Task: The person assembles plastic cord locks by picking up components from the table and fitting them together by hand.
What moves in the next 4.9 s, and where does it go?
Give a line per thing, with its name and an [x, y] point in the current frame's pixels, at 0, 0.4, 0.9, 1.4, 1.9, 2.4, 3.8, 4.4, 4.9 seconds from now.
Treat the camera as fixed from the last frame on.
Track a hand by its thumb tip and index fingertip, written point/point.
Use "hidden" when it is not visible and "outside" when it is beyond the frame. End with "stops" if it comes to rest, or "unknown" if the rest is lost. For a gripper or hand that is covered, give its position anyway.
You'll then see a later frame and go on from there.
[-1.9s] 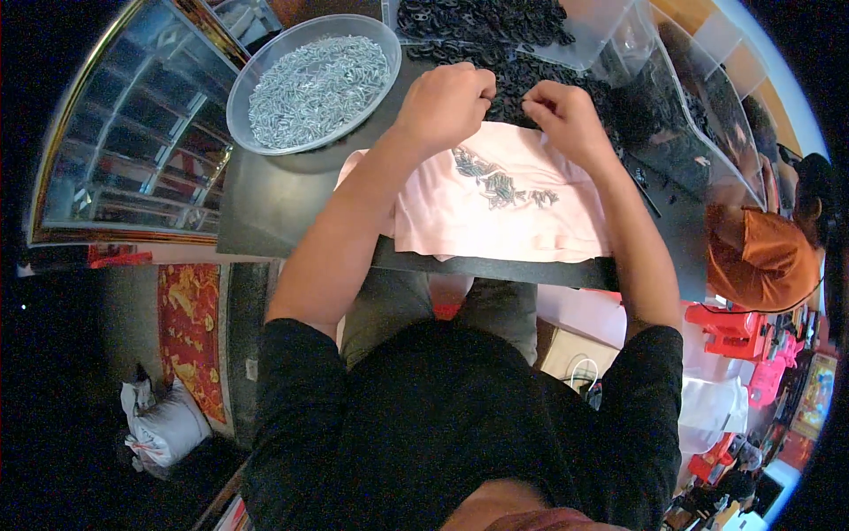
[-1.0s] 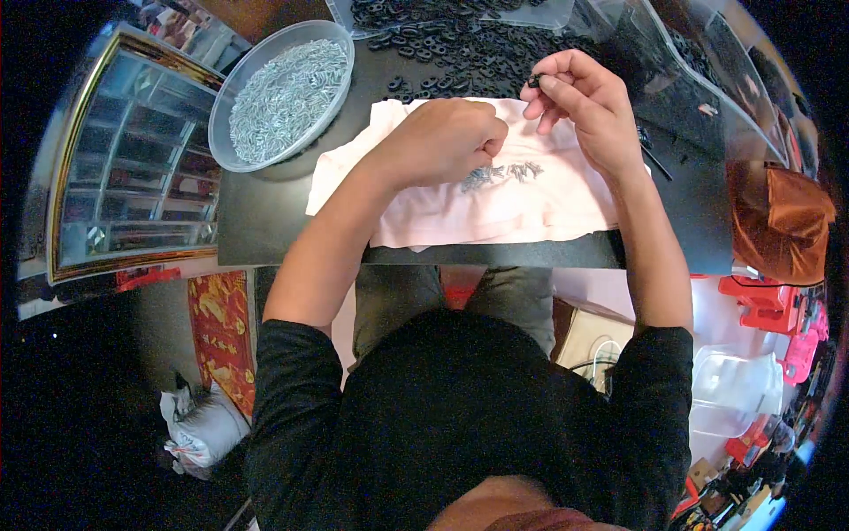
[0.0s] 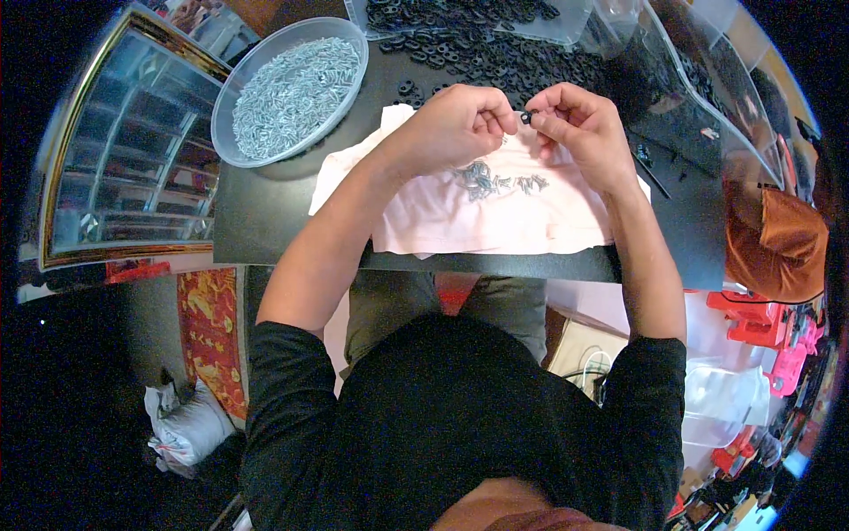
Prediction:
black plastic cord lock plunger: [527, 117] [525, 124] [519, 128] [519, 134] [517, 141] [518, 124] [535, 107] [527, 113] [527, 113]
small metal spring: [517, 114] [513, 114] [515, 123] [515, 128] [515, 134] [515, 119] [533, 99] [522, 107] hidden
black oval cord lock housing: hidden hidden hidden hidden hidden hidden [485, 84] [514, 93] [517, 97]
left hand: [502, 138]/[509, 135] [509, 126]/[508, 111] [513, 122]/[505, 106] [507, 125]/[502, 108] [512, 132]/[506, 117] [481, 76]/[483, 72] [483, 90]/[483, 80] [495, 86]/[504, 81] [506, 91]/[505, 83]
right hand: [534, 116]/[529, 109] [530, 120]/[525, 114] [525, 123]/[524, 111] [527, 131]/[529, 118] [521, 135]/[529, 128] [527, 116]/[530, 113] [543, 104]/[537, 97] stops

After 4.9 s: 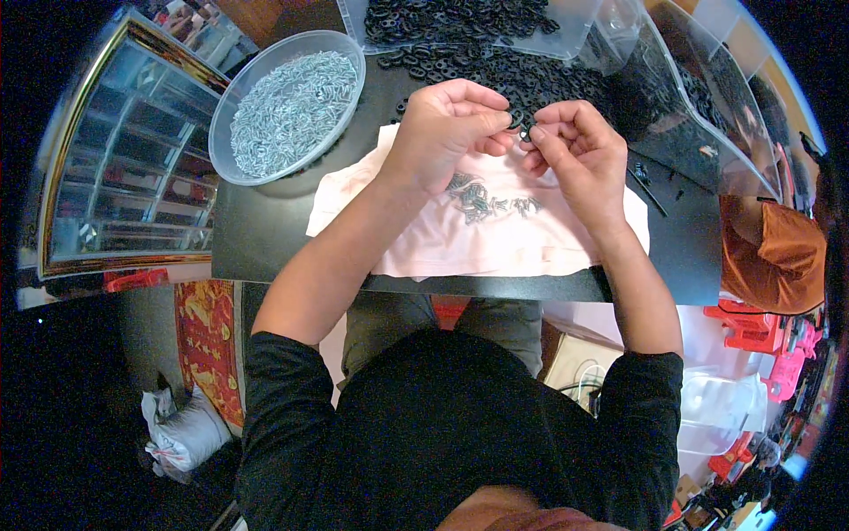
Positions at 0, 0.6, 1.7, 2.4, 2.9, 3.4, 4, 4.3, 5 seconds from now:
black plastic cord lock plunger: [525, 134] [526, 136] [526, 136] [524, 137] [525, 147] [523, 151] [528, 141] hidden hidden
black oval cord lock housing: [516, 118] [522, 121] [525, 126] [522, 130] [521, 143] [519, 147] [523, 137] [723, 88] hidden
left hand: [505, 112]/[503, 103] [514, 118]/[512, 108] [518, 122]/[517, 113] [516, 128]/[510, 111] [514, 145]/[502, 127] [511, 148]/[497, 137] [515, 135]/[509, 126] [477, 93]/[477, 88] [477, 107]/[468, 103]
right hand: [536, 130]/[537, 119] [537, 130]/[540, 122] [536, 130]/[539, 125] [521, 147]/[521, 118] [519, 158]/[519, 132] [518, 163]/[521, 139] [526, 152]/[525, 131] [710, 97]/[720, 78] [527, 135]/[522, 122]

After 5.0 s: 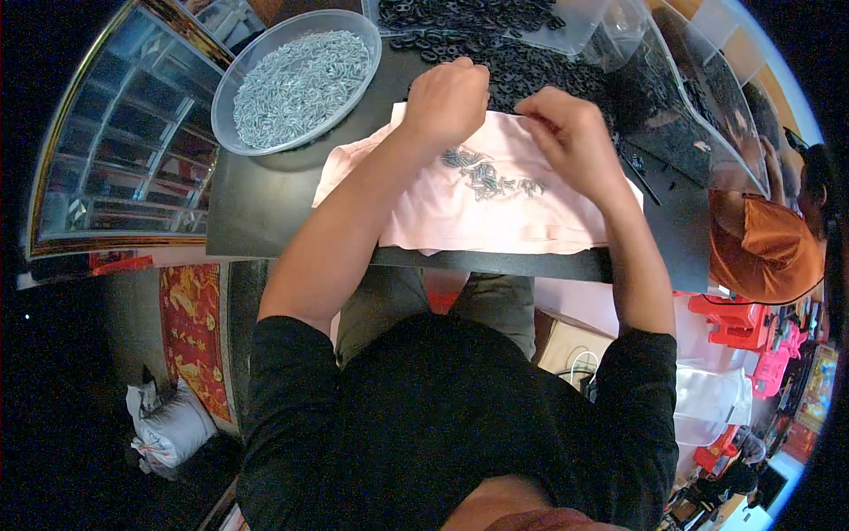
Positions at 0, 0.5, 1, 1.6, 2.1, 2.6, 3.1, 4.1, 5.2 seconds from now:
left hand: [484, 93]/[475, 88] [489, 101]/[483, 103] [490, 106]/[495, 98] [506, 119]/[511, 114] [487, 122]/[492, 118] [483, 115]/[485, 121] [491, 123]/[482, 133] [496, 138]/[495, 137] [491, 118]/[482, 134]
right hand: [535, 119]/[530, 108] [530, 127]/[533, 128] [528, 112]/[528, 106] [515, 118]/[513, 106] [547, 99]/[556, 93] [536, 116]/[542, 117] [533, 121]/[539, 120] [535, 110]/[544, 102] [541, 104]/[552, 102]

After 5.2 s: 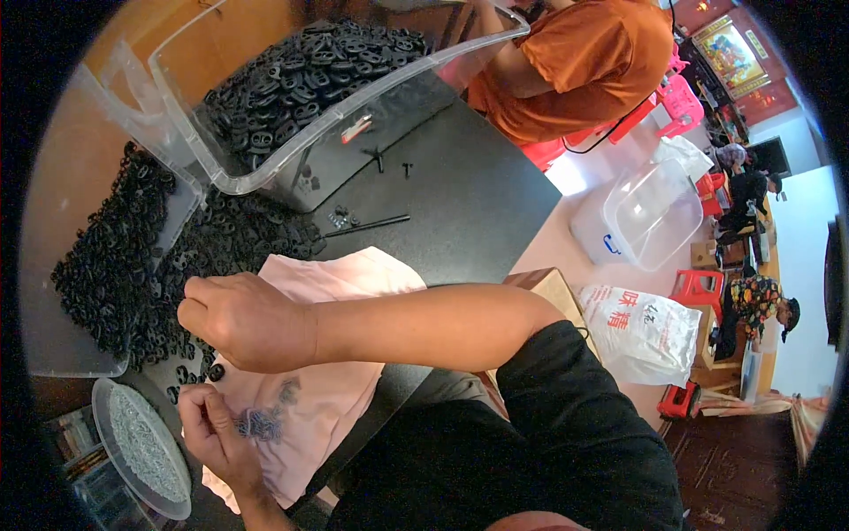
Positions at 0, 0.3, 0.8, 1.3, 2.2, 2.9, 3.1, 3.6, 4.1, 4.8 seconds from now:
black oval cord lock housing: [215, 372] [215, 372] [215, 372] [215, 372] [215, 372] [215, 372] [215, 372] [206, 365] [200, 367] [187, 374]
small metal spring: hidden hidden [197, 362] [200, 360] [205, 355] [204, 336] [196, 315] [202, 327] [202, 349] [204, 351]
black plastic cord lock plunger: hidden hidden [199, 343] [202, 352] [206, 352] [201, 330] [202, 315] [200, 322] [195, 341] [205, 347]
left hand: [210, 392]/[222, 406] [217, 383]/[220, 388] [193, 367]/[192, 360] [194, 363]/[199, 356] [201, 354]/[207, 350] [170, 357]/[179, 341] [184, 357]/[181, 347] [213, 361]/[203, 361] [209, 369]/[200, 354] [187, 376]/[192, 370]
right hand: [210, 338]/[211, 328] [213, 347]/[207, 337] [210, 348]/[195, 338] [210, 358]/[200, 351] [212, 353]/[204, 349] [206, 336]/[199, 331] [197, 312]/[194, 309] [202, 323]/[192, 321] [199, 341]/[184, 338] [201, 343]/[198, 338]

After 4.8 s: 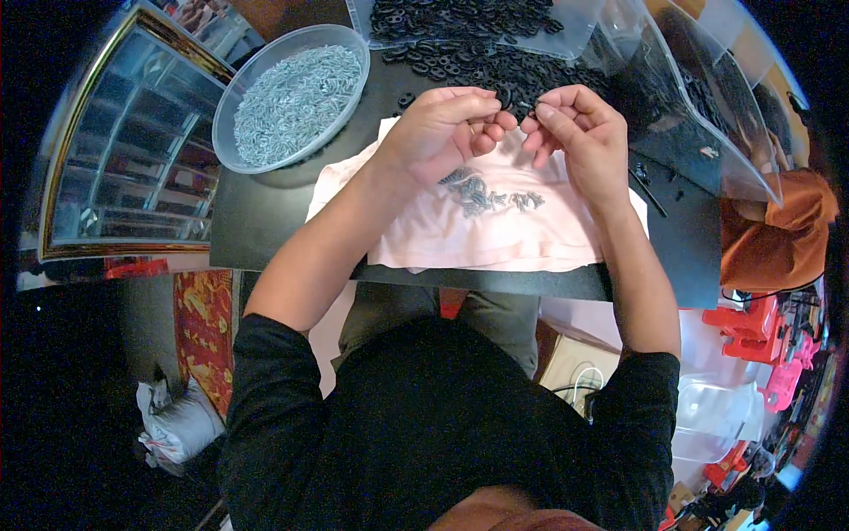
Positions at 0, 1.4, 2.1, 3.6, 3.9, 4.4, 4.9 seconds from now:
black oval cord lock housing: [505, 100] [503, 115] [496, 100] [511, 108] [513, 115] [514, 123] [575, 79]
black plastic cord lock plunger: [536, 110] [534, 109] [536, 111] [521, 118] [517, 124] [517, 131] hidden
left hand: [491, 101]/[497, 104] [494, 104]/[501, 93] [494, 105]/[498, 92] [502, 112]/[503, 104] [502, 118]/[504, 110] [503, 123]/[509, 118] [505, 95]/[508, 90]
right hand: [542, 105]/[538, 102] [541, 104]/[536, 105] [546, 105]/[543, 109] [527, 109]/[520, 102] [523, 122]/[514, 103] [522, 129]/[513, 115] [590, 94]/[586, 75]

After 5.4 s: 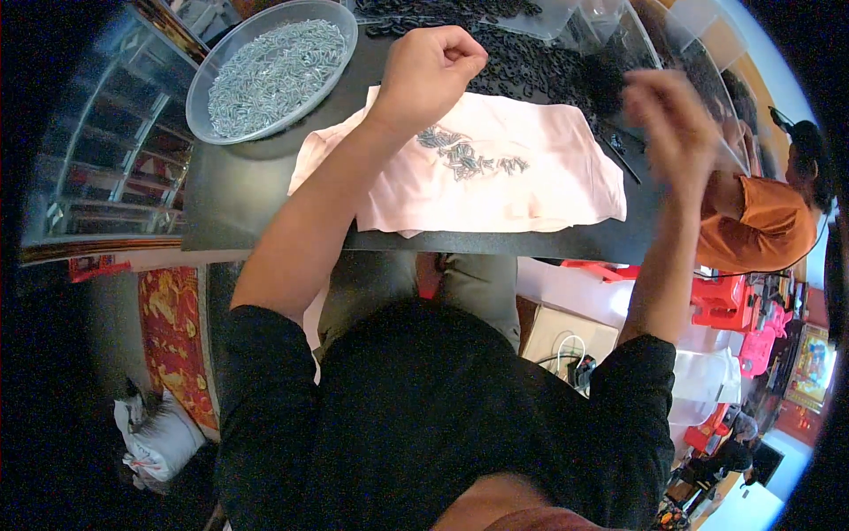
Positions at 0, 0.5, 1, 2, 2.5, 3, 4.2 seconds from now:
small metal spring: hidden hidden [509, 82] [492, 72] [488, 72] [493, 77] [498, 76]
left hand: [489, 61]/[482, 58] [484, 74]/[478, 70] [501, 86]/[500, 84] [490, 74]/[486, 73] [484, 77]/[481, 80] [489, 81]/[487, 83] [493, 69]/[493, 78]
right hand: [640, 103]/[639, 88] [525, 149]/[529, 141] [513, 82]/[518, 93] [507, 97]/[501, 83] [516, 85]/[513, 79] [522, 79]/[516, 65] [521, 71]/[517, 66]

